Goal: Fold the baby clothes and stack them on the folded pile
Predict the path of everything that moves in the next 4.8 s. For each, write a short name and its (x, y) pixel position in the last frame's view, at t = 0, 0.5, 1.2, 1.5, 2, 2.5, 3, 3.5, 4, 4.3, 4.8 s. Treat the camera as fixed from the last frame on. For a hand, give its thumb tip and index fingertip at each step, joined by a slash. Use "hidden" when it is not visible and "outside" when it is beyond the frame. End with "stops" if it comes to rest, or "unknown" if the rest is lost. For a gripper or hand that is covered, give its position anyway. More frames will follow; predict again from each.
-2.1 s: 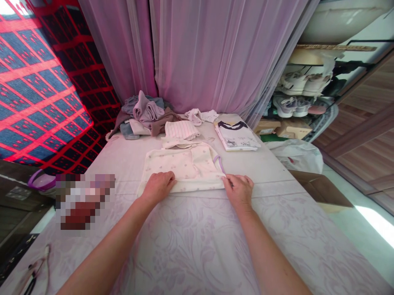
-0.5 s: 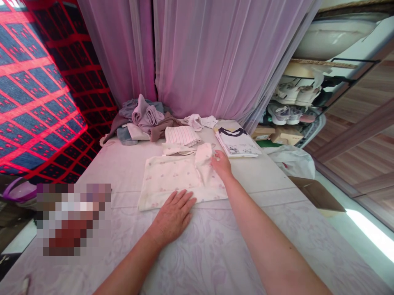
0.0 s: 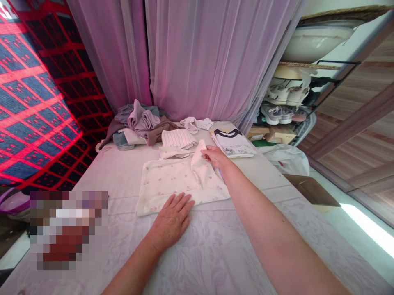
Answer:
left hand: (189, 217)/(194, 202) (189, 216)/(195, 202) (189, 216)/(194, 202) (182, 211)/(188, 202) (148, 201)/(143, 202) (166, 204)/(168, 192) (177, 222)/(174, 198) (171, 217)/(170, 199) (168, 219)/(168, 199) (166, 220)/(169, 202) (164, 218)/(161, 198)
right hand: (201, 151)/(200, 149) (200, 181)/(199, 169) (208, 188)/(208, 177) (198, 192)/(197, 180) (198, 193)/(197, 182) (197, 193)/(197, 182) (198, 193)/(198, 182) (171, 217)/(170, 198) (174, 223)/(171, 202) (186, 219)/(186, 197) (211, 211)/(211, 193)

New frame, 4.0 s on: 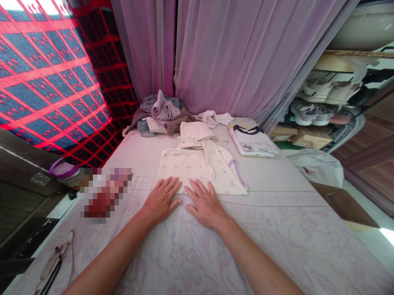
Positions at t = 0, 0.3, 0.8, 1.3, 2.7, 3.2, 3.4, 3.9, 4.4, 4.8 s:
left hand: (181, 201)/(182, 184) (179, 202)/(182, 187) (178, 199)/(176, 183) (217, 200)/(213, 183) (192, 190)/(191, 179) (214, 197)/(214, 183) (214, 197)/(215, 183) (215, 198)/(215, 183) (219, 179)/(215, 167) (218, 180)/(217, 169)
right hand: (186, 205)/(185, 187) (197, 204)/(198, 186) (221, 201)/(223, 186) (220, 201)/(222, 185) (217, 183)/(214, 174) (211, 168)/(206, 163) (208, 160)/(205, 156) (216, 151)/(215, 150) (218, 149)/(217, 149) (219, 155)/(219, 157)

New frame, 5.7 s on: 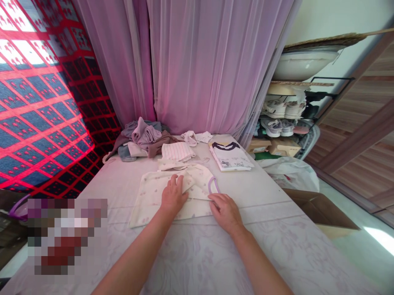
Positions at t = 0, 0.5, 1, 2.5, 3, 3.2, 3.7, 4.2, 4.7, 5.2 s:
left hand: (183, 192)/(182, 178) (162, 186)/(160, 184) (148, 208)/(145, 201) (161, 210)/(164, 197) (155, 222)/(157, 202) (145, 225)/(147, 219) (137, 224)/(144, 222) (128, 223)/(138, 221) (172, 208)/(173, 195) (173, 212)/(171, 196)
right hand: (212, 203)/(205, 197) (217, 205)/(209, 202) (216, 213)/(206, 210) (190, 210)/(187, 196) (201, 210)/(197, 197) (208, 214)/(203, 205) (211, 217)/(207, 213) (210, 216)/(207, 213) (186, 210)/(183, 196) (204, 211)/(201, 197)

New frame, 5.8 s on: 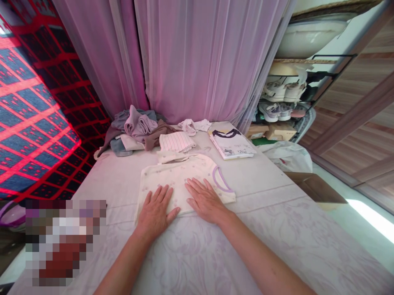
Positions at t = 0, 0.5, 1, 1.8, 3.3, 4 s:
left hand: (177, 208)/(172, 189) (171, 203)/(166, 189) (149, 169)/(149, 168) (162, 155)/(158, 158) (168, 166)/(170, 167) (184, 172)/(185, 167)
right hand: (188, 199)/(185, 185) (200, 201)/(196, 187) stops

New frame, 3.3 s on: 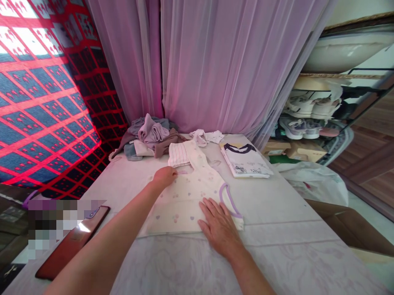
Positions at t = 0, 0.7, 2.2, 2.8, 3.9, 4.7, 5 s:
cream patterned baby shirt with purple collar: (190, 199) (191, 200) (189, 198) (189, 197) (189, 190) (189, 194) (186, 197)
left hand: (175, 176)/(176, 177) (189, 185)/(192, 179) (162, 190)/(163, 178) (161, 188)/(161, 178) (174, 220)/(174, 204) (175, 235)/(178, 218) (174, 236)/(178, 218)
right hand: (201, 220)/(199, 203) (201, 220)/(199, 203) (201, 220)/(199, 204) (201, 220)/(199, 204) (251, 228)/(242, 216) (245, 225)/(241, 223) (237, 236)/(227, 217)

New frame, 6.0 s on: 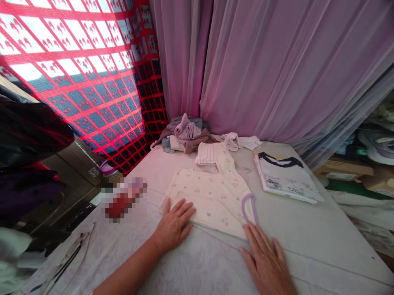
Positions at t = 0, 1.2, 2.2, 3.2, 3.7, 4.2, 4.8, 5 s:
left hand: (188, 226)/(195, 210) (191, 227)/(193, 207) stops
right hand: (244, 251)/(242, 227) (246, 251)/(245, 227) (243, 246)/(242, 224) (241, 244)/(237, 224) (240, 243)/(236, 224) unknown

